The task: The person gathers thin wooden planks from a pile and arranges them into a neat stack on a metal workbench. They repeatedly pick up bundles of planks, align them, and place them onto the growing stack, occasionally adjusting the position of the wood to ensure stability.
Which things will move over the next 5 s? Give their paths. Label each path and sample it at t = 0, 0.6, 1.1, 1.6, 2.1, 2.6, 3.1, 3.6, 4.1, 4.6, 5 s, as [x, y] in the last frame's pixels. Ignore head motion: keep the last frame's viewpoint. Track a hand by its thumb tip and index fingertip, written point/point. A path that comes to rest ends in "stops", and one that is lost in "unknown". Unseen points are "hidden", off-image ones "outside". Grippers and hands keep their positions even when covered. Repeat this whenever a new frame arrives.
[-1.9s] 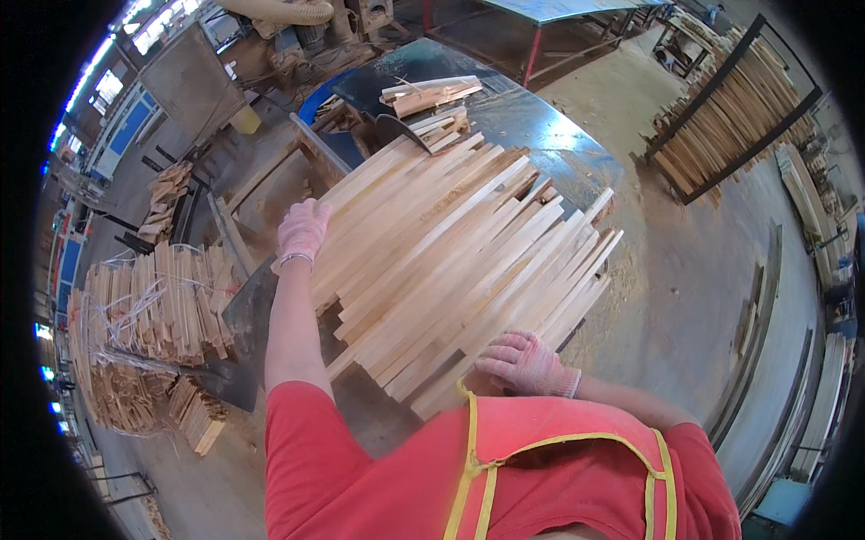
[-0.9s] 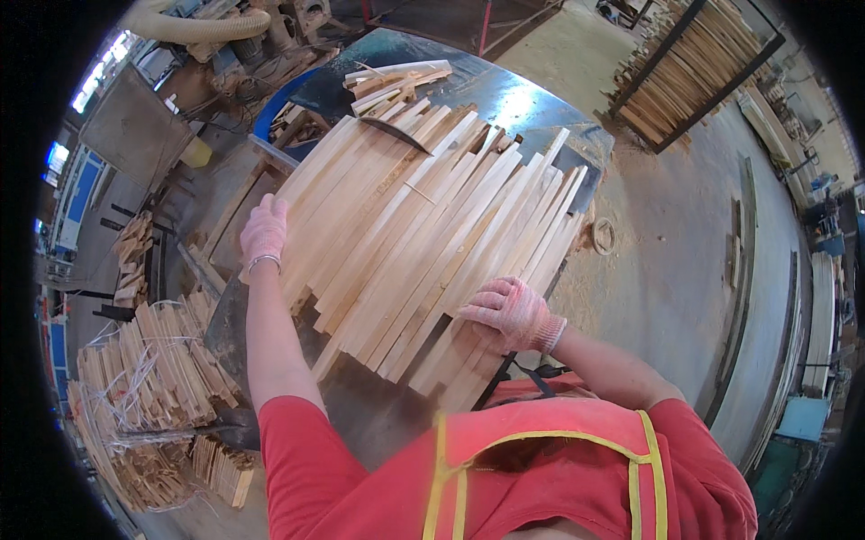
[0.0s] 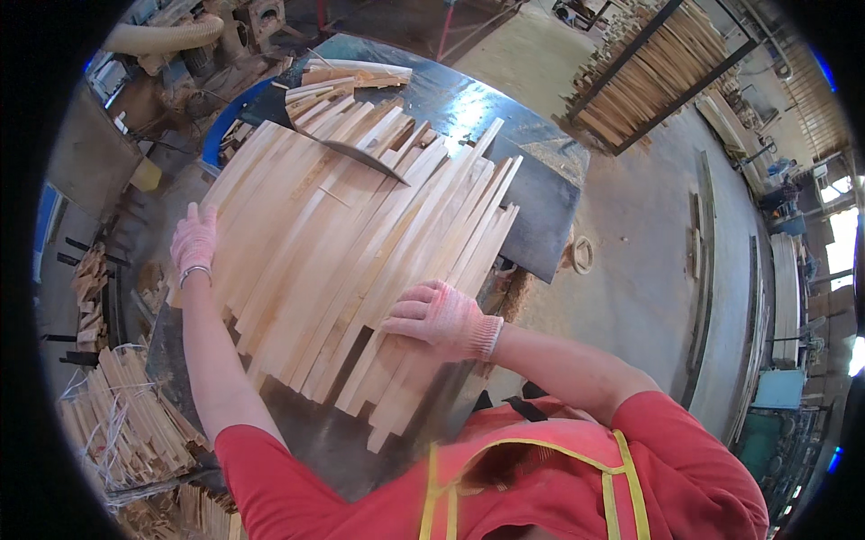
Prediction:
large batch of wooden planks: [345, 263] [328, 250] [328, 246] [316, 251] [322, 234] [318, 233] [351, 258] [427, 301] [510, 344] [533, 356] [549, 349]
dark metal sliding saw table: [318, 310] [303, 296] [306, 284] [294, 291] [300, 277] [297, 266] [326, 288] [395, 331] [474, 382] [505, 384] [508, 375]
left hand: [211, 207]/[191, 204] [202, 197]/[183, 197] [203, 197]/[188, 199] [200, 213]/[184, 211] [199, 189]/[182, 190] [199, 209]/[183, 209] [235, 230]/[212, 228] [303, 276]/[270, 272] [424, 351]/[387, 346] [463, 337]/[411, 332] [473, 321]/[432, 319]
right hand: [405, 339]/[389, 326] [389, 317]/[372, 305] [390, 314]/[366, 299] [392, 322]/[365, 300] [378, 297]/[363, 283] [376, 302]/[365, 286] [447, 339]/[434, 322] [535, 374]/[521, 366] [610, 410]/[599, 406] [678, 380]/[670, 372] [658, 365]/[654, 371]

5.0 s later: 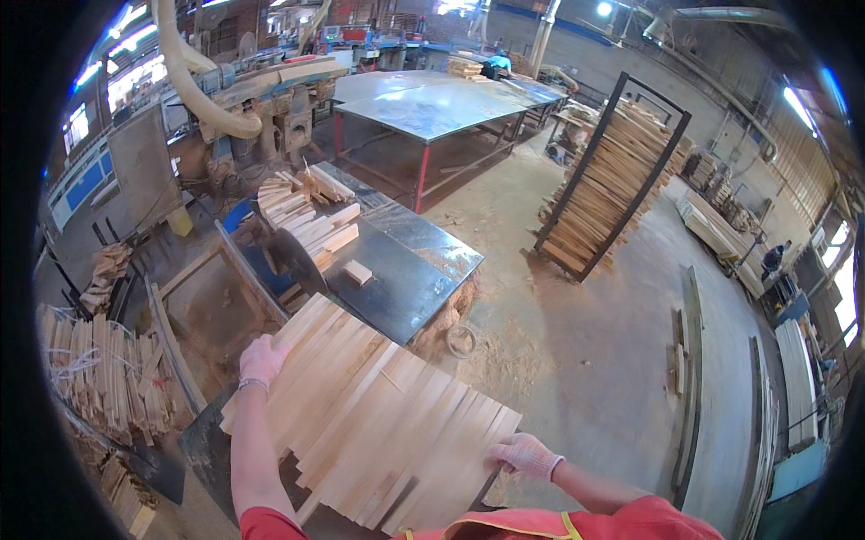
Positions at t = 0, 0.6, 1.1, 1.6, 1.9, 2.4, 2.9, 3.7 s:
large batch of wooden planks: [376, 418] [307, 435] [330, 457] [318, 465] stops
dark metal sliding saw table: [351, 445] [317, 443] [341, 458] [328, 459] stops
wooden plank: hidden hidden hidden [344, 438] [371, 454] [418, 366] [434, 268] [432, 267]
wooden plank: hidden hidden hidden hidden hidden hidden [306, 501] [298, 474]
left hand: [286, 346]/[268, 341] [189, 446]/[187, 456] outside/[246, 539] [440, 482]/[399, 473] [429, 477]/[381, 473] [421, 444]/[381, 423] outside [394, 510]/[344, 509]
right hand: [489, 451]/[491, 461] [392, 370]/[389, 370] [400, 357]/[388, 343] [298, 365]/[282, 351] [324, 397]/[293, 384] [438, 385]/[408, 354] [424, 263]/[426, 241] [256, 415]/[237, 386]

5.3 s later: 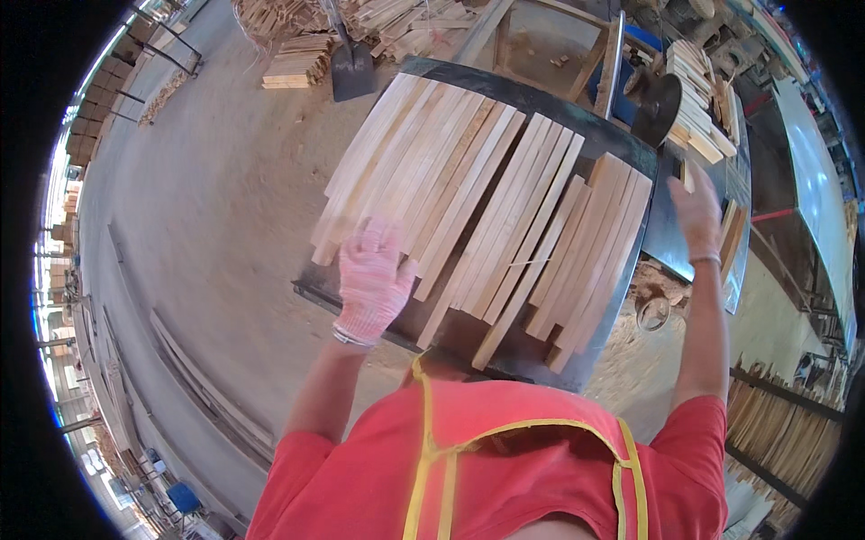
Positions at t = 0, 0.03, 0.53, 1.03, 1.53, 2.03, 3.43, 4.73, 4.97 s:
large batch of wooden planks: [480, 209] [480, 209] [480, 209] [480, 209] [480, 209] [480, 209] [480, 209] [545, 232] [561, 222]
wooden plank: [436, 180] [436, 180] [446, 159] [529, 288] [751, 266] [726, 260] [733, 265] stops
wooden plank: hidden hidden hidden hidden hidden hidden [520, 234] [740, 266] [740, 266]
left hand: [410, 265]/[397, 224] [412, 263]/[399, 223] [438, 251]/[424, 210] [449, 265]/[497, 243] [569, 296]/[608, 256] [397, 257]/[391, 220] [509, 227]/[570, 195] [506, 203]/[490, 181] [492, 180]/[485, 160]
right hand: [676, 187]/[693, 167] [654, 166]/[670, 142] [466, 100]/[491, 72] [573, 343]/[563, 269] [739, 283]/[751, 284] [723, 230]/[741, 213] [605, 332]/[599, 259] [596, 242]/[615, 240] [613, 236]/[636, 232]

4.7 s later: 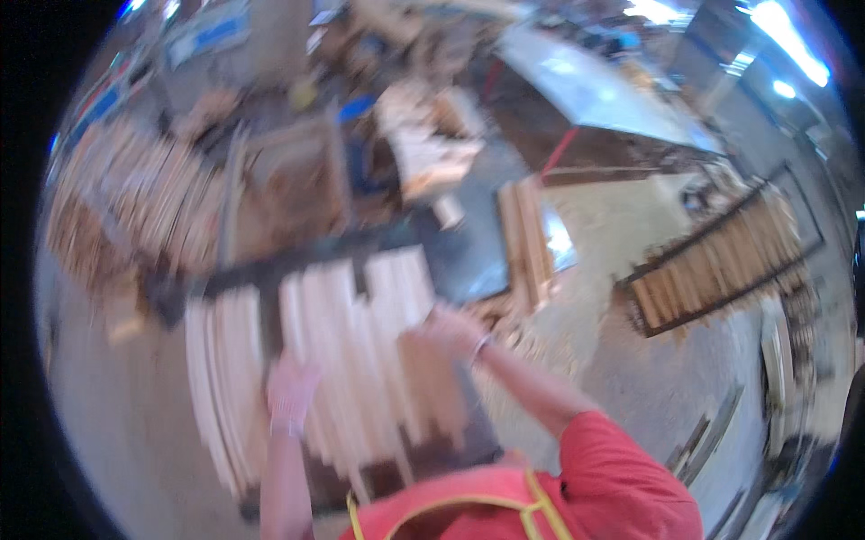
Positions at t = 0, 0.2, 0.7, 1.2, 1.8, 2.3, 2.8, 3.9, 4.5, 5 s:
large batch of wooden planks: [368, 358] [367, 345] [352, 279] [330, 385] stops
small bundle of wooden planks: [227, 385] [227, 385] [227, 385] [227, 385] [244, 397] [204, 373] [254, 396] [258, 402] stops
wooden plank with bark marks: hidden hidden hidden hidden hidden hidden hidden [305, 384] [287, 382] [468, 287]
left hand: [322, 364]/[303, 352] [299, 357]/[285, 342] [251, 337]/[224, 302] [275, 410]/[276, 388] [193, 383]/[186, 380] [163, 337]/[151, 327] [229, 431]/[222, 406] [269, 418]/[245, 393] [306, 436]/[283, 398] [366, 491]/[347, 492]
right hand: [405, 337]/[424, 316] [410, 326]/[431, 300] [446, 271]/[447, 227] [458, 347]/[444, 323] [265, 375]/[253, 353] [170, 316]/[176, 297] [316, 435]/[274, 403] [321, 313]/[316, 273] [291, 311]/[251, 287] [480, 347]/[479, 326]

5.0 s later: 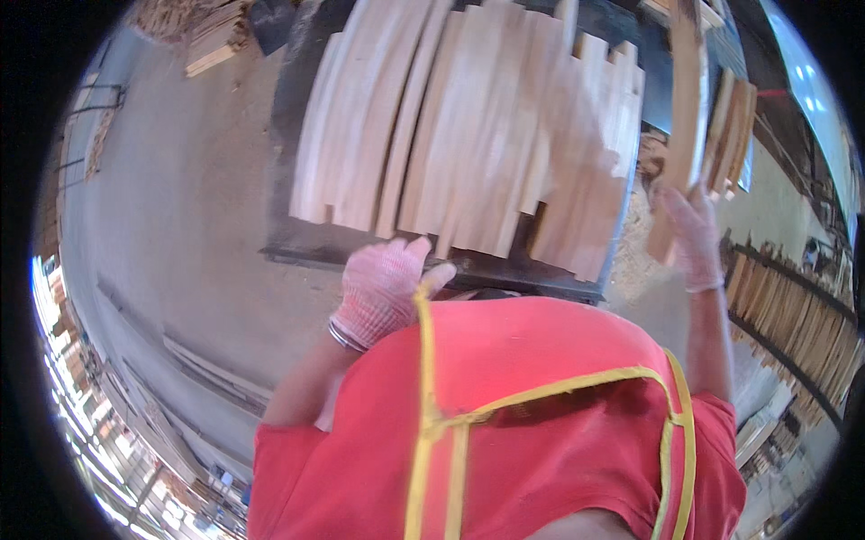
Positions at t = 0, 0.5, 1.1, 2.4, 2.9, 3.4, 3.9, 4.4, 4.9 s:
wooden plank with bark marks: [684, 121] [681, 134] [565, 137] [631, 107] [619, 120] [637, 129] [593, 145] [600, 86] [622, 5]
pale wooden plank: [409, 121] [381, 95] [477, 91] [607, 95] [598, 108] [612, 116] [562, 129] [553, 83] outside
pale wooden plank: hidden hidden hidden [443, 121] [475, 122] [508, 95] [565, 103] [567, 87] outside
left hand: [448, 263]/[421, 254] [252, 292]/[229, 258] unknown
right hand: [664, 185]/[668, 164] [659, 195]/[666, 168] [605, 243]/[544, 179] [594, 192]/[628, 149] [590, 187]/[623, 150] [613, 201]/[632, 155] [573, 217]/[603, 166] [612, 134]/[599, 113] [580, 215]/[596, 178]

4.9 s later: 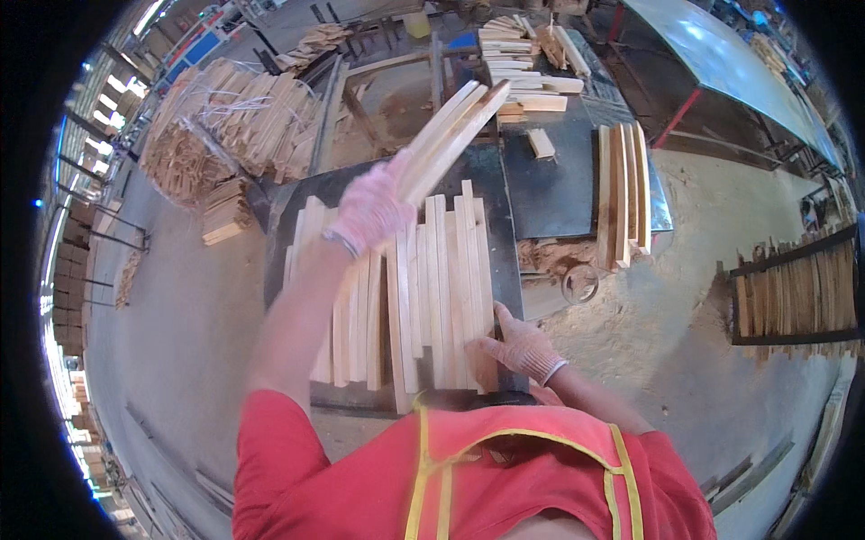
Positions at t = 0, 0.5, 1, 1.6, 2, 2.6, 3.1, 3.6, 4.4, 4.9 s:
large batch of wooden planks: [392, 290] [392, 290] [392, 290] [392, 290] [392, 290] [392, 290] [392, 290] [366, 234] [418, 226] [418, 226]
dark metal sliding saw table: [395, 277] [395, 277] [395, 277] [395, 277] [394, 255] [398, 244] stops
wooden plank with bark marks: [439, 162] [442, 161] [441, 176] [452, 168] [448, 147] [450, 140] [383, 102] hidden hidden hidden
pale wooden plank: [430, 155] [436, 154] [434, 167] [445, 159] [441, 139] [444, 131] [379, 95] hidden hidden hidden
pale wooden plank: [420, 148] [431, 145] [430, 158] [440, 149] [435, 131] [439, 123] [373, 89] hidden hidden hidden
flat wooden plank: [484, 290] [500, 298] [544, 266] [557, 241] [550, 207] [544, 197] [548, 181] [491, 214] hidden hidden
left hand: [407, 208]/[403, 157] [412, 166]/[427, 134] [397, 181]/[406, 161] [417, 173]/[420, 145] [418, 153]/[418, 127] [419, 143]/[422, 120] [372, 111]/[364, 88] [291, 252]/[289, 256] [283, 269]/[258, 257] [313, 383]/[276, 355]
right hand: [481, 343]/[498, 306] [493, 348]/[506, 319] [547, 334]/[557, 287] [562, 294]/[573, 255] [554, 248]/[570, 218] [545, 233]/[560, 209] [544, 218]/[557, 198] [477, 224]/[504, 204] [592, 206]/[598, 185] [653, 202]/[642, 202]

